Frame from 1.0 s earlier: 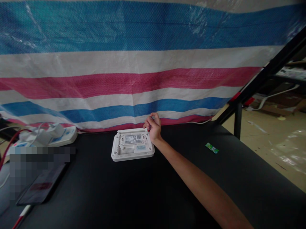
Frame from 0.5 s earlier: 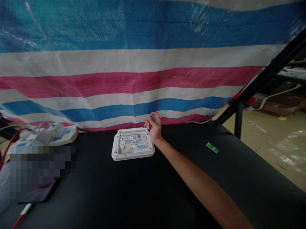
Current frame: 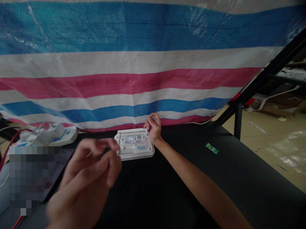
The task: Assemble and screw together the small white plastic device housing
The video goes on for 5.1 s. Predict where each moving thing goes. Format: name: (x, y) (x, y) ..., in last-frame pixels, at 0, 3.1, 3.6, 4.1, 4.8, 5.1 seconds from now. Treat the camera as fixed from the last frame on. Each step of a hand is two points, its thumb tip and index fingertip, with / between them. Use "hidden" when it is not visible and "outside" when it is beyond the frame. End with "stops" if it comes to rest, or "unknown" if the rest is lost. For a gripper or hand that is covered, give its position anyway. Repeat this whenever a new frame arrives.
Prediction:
right hand: (148, 117)/(152, 118) (153, 115)/(147, 122) (153, 114)/(147, 121) (153, 114)/(148, 121) (150, 114)/(149, 120) (150, 113)/(146, 120)

